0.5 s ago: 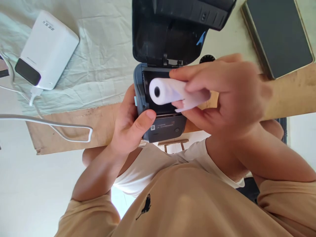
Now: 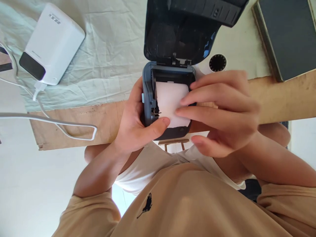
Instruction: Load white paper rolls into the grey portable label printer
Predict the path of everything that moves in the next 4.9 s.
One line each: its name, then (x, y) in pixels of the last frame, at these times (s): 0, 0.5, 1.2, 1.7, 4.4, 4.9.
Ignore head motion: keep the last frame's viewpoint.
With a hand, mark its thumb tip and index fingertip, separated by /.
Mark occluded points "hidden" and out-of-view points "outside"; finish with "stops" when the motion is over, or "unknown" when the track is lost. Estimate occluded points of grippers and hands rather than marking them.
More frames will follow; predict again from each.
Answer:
grey portable label printer: (169, 97) (172, 98) (170, 100) (170, 96) (165, 85) (162, 90)
thick white paper roll: (172, 100) hidden hidden hidden (246, 29) (243, 30)
left hand: (179, 118)/(154, 90) (180, 120)/(163, 89) (163, 109)/(162, 87) (158, 62)/(176, 66) (142, 5)/(165, 33) (146, 92)/(155, 83)
right hand: (182, 131)/(175, 111) (247, 99)/(206, 101) (181, 112)/(204, 119) (190, 98)/(202, 116) (223, 55)/(227, 30) (200, 91)/(204, 56)

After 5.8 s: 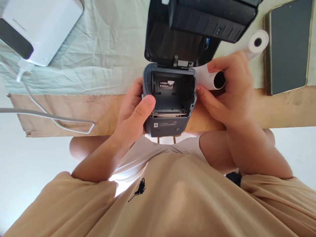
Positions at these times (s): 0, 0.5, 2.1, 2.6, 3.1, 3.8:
grey portable label printer: (169, 94) (171, 94) (174, 98) (176, 96) (177, 99) (175, 97)
thin paper roll with wide black core: (212, 80) (212, 81) (184, 86) (177, 102) hidden hidden
left hand: (146, 90)/(157, 68) (160, 93)/(162, 79) (168, 103)/(168, 81) (173, 116)/(165, 83) (209, 81)/(186, 28) (174, 77)/(172, 62)
right hand: (195, 89)/(201, 72) (200, 93)/(202, 66) (189, 94)/(182, 89) unknown

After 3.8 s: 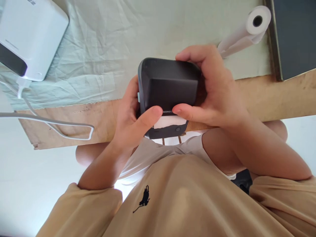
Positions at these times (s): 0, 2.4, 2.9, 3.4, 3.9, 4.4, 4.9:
grey portable label printer: (168, 96) (165, 90) stops
thin paper roll with wide black core: hidden hidden (215, 67) (207, 68) stops
smartphone in a yellowish case: (294, 36) (294, 36) (294, 36) (293, 16) (268, 35) (268, 45) (268, 45)
left hand: (162, 74)/(162, 59) (111, 79)/(157, 85) (106, 74)/(156, 84) (115, 73)/(161, 82) (119, 72)/(160, 76) (118, 71)/(161, 75) (126, 70)/(162, 79)
right hand: (169, 114)/(167, 64) (227, 77)/(221, 49) (194, 86)/(201, 55) (267, 42)/outside (243, 66)/(295, 18) outside (313, 23)/(307, 3)

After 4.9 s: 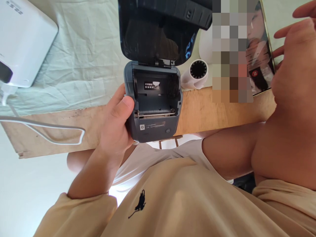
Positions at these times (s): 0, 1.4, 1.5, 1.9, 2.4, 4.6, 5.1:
thick white paper roll: (207, 45) (207, 45) (207, 45) (207, 45) (207, 45) (163, 91) (160, 105)
smartphone in a yellowish case: (252, 53) (249, 47) (249, 47) (252, 44) (267, 23) stops
left hand: (110, 78)/(150, 85) (101, 79)/(151, 81) (97, 75)/(151, 83) (109, 83)/(149, 78) (101, 84)/(149, 89) (146, 101)/(147, 86) (152, 119)/(136, 71)
right hand: (288, 34)/(282, 15) (216, 85)/(253, 28) (216, 83)/(253, 27) (223, 84)/(269, 11) (236, 54)/(258, 3) (179, 90)/(164, 91) unknown

